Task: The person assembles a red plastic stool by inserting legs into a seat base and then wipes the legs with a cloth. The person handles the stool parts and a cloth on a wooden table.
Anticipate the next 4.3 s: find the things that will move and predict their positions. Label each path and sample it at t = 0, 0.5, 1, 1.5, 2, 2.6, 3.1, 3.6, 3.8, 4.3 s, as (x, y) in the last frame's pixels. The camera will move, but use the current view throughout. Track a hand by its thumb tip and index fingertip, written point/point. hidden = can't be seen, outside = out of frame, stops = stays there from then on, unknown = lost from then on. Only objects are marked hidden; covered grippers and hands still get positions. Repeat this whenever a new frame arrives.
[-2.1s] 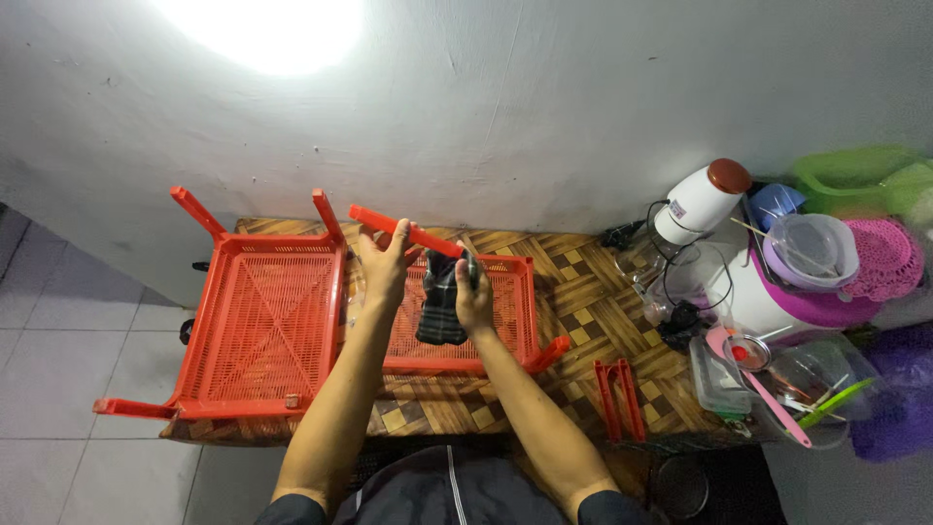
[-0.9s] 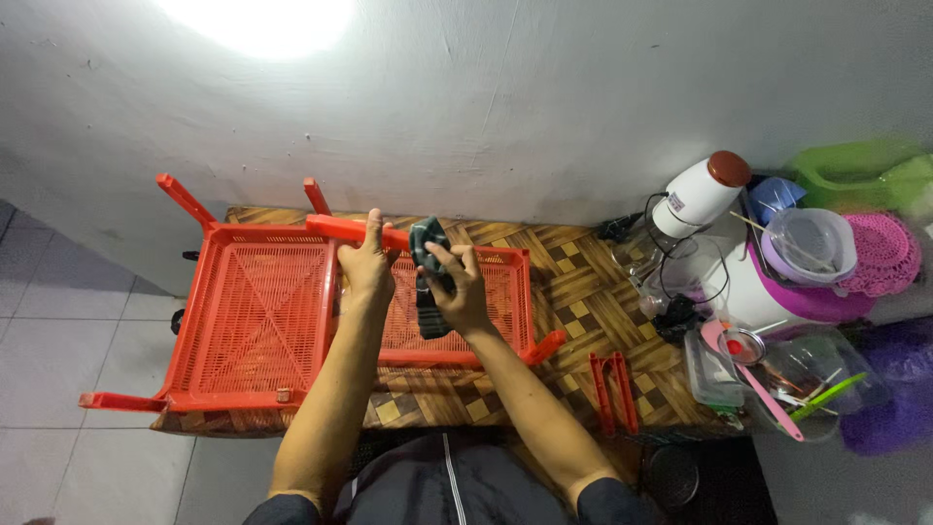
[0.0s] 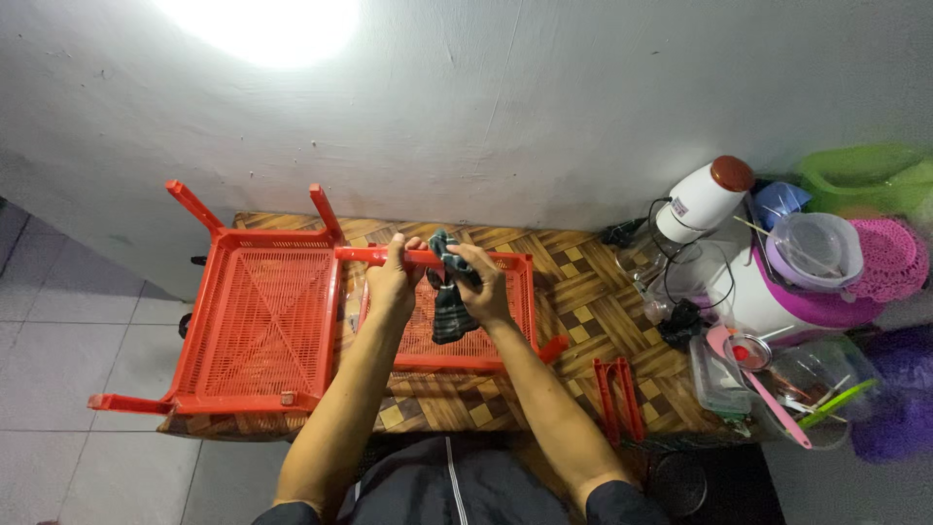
red plastic leg: (397, 257) (395, 254) (404, 247) (405, 249) (401, 255) (393, 249) (394, 253) (427, 288) (429, 297) (431, 296)
dark green plaid cloth: (452, 289) (459, 296) (463, 304) (465, 316) (461, 306) (457, 300) (463, 312) (435, 275) (456, 282) (449, 288)
left hand: (398, 236)/(407, 239) (407, 240)/(406, 240) (411, 237)/(416, 238) (417, 243)/(416, 239) (411, 246)/(418, 243) (400, 243)/(406, 241) (398, 247)/(394, 237) (418, 279)/(435, 275) (421, 288)/(436, 275) (428, 290)/(436, 279)
right hand: (451, 267)/(448, 246) (449, 265)/(451, 250) (457, 270)/(457, 251) (459, 266)/(457, 258) (459, 263)/(455, 263) (449, 270)/(447, 254) (464, 275)/(457, 274) (436, 295)/(429, 274) (457, 275)/(445, 253) (449, 290)/(433, 269)

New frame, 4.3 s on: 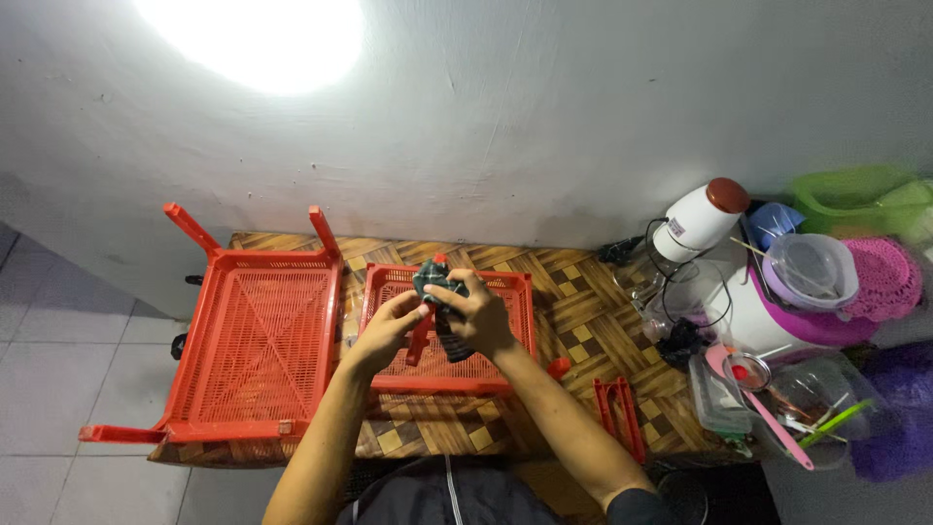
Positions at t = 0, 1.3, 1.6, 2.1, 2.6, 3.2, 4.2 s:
red plastic leg: (427, 314) (417, 303) (419, 301) (415, 303) (423, 298) (416, 295) (408, 294)
dark green plaid cloth: (445, 306) (448, 297) (459, 287) (465, 285) (453, 292) (455, 298) (436, 314)
left hand: (424, 309)/(432, 296) (429, 309)/(418, 285) (417, 295)/(420, 281) (422, 302)/(417, 283) (429, 307)/(418, 292) (423, 304)/(408, 290) (404, 305)/(394, 294)
right hand: (445, 308)/(429, 287) (442, 289)/(436, 269) (454, 275)/(452, 254) (458, 275)/(456, 256) (450, 281)/(447, 260) (448, 285)/(442, 266) (418, 311)/(407, 290)

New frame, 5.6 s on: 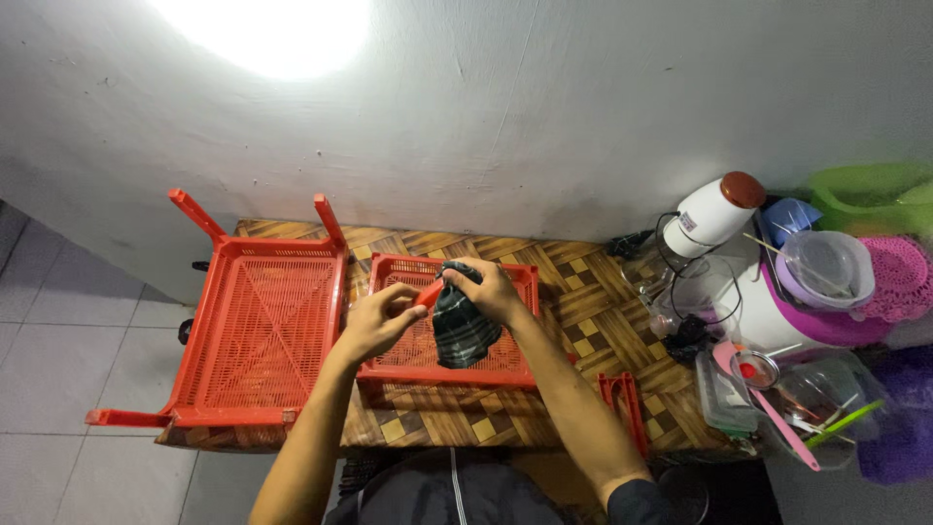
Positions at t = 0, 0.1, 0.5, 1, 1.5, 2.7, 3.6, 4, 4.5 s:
red plastic leg: (424, 300) (422, 299) (427, 295) (426, 297) (427, 302) (429, 298) (419, 304) (380, 284) (382, 281)
dark green plaid cloth: (462, 319) (463, 319) (468, 320) (463, 318) (462, 323) (461, 318) (467, 300) (462, 315) (460, 330)
left hand: (424, 309)/(420, 297) (419, 305)/(422, 299) (427, 312)/(418, 297) (422, 304)/(429, 299) (420, 303)/(432, 310) (431, 313)/(429, 286) (417, 294)/(431, 307) (386, 270)/(387, 268) (379, 256)/(394, 251)
right hand: (447, 274)/(445, 272) (445, 280)/(441, 271) (452, 275)/(451, 283) (447, 284)/(446, 276) (446, 282)/(442, 278) (454, 277)/(450, 277) (503, 251)/(475, 261) (489, 276)/(474, 273) (468, 297)/(460, 285)

